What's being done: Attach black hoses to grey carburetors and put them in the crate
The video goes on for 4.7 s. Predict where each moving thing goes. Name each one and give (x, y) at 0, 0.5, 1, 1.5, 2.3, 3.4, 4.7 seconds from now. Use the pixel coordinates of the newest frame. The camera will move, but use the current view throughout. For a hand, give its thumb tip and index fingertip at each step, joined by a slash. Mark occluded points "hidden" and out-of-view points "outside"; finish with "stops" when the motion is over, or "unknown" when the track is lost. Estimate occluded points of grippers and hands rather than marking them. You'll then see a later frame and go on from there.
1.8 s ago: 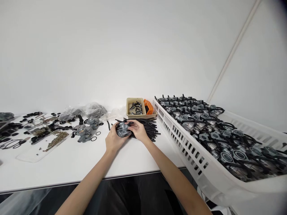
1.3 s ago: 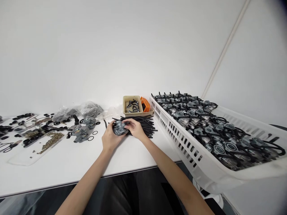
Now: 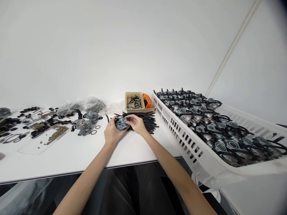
left hand: (126, 127)/(117, 116) (127, 126)/(117, 116) (127, 127)/(118, 116) (128, 126)/(117, 116) (129, 127)/(118, 117) (131, 128)/(121, 118) (131, 130)/(130, 125)
right hand: (126, 122)/(125, 118) (125, 122)/(125, 117) (125, 122)/(125, 118) (126, 121)/(125, 117) (125, 121)/(125, 119) (128, 119)/(124, 117) (130, 117)/(125, 118)

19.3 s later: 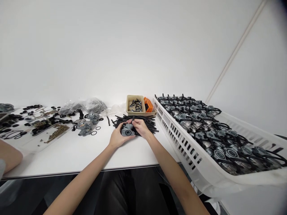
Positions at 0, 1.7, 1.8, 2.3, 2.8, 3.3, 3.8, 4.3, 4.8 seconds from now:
grey carburetor: (128, 130) (128, 138) (129, 137) (128, 131) (127, 129) (124, 126) (127, 129) (123, 131) (113, 125)
left hand: (133, 135)/(127, 122) (127, 135)/(131, 137) (129, 136)/(132, 136) (134, 136)/(128, 124) (134, 134)/(128, 125) (130, 129)/(125, 123) (116, 121)/(126, 123) (119, 122)/(128, 123) (106, 120)/(113, 119)
right hand: (132, 122)/(128, 122) (133, 127)/(130, 126) (133, 126)/(131, 125) (131, 124)/(131, 123) (133, 120)/(129, 119) (129, 124)/(126, 118) (129, 124)/(127, 118) (131, 119)/(127, 117) (148, 119)/(146, 119)

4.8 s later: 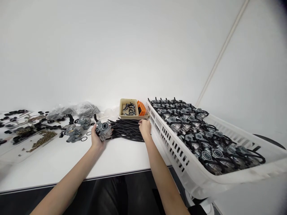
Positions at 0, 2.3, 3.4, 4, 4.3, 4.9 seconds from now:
long black hose: hidden (134, 124) (134, 136) (135, 139) (134, 140) (134, 141)
right hand: (140, 123)/(138, 123) (120, 130)/(120, 128) (114, 135)/(114, 135) (112, 137)/(117, 138) (112, 137)/(116, 138) (112, 137)/(115, 138)

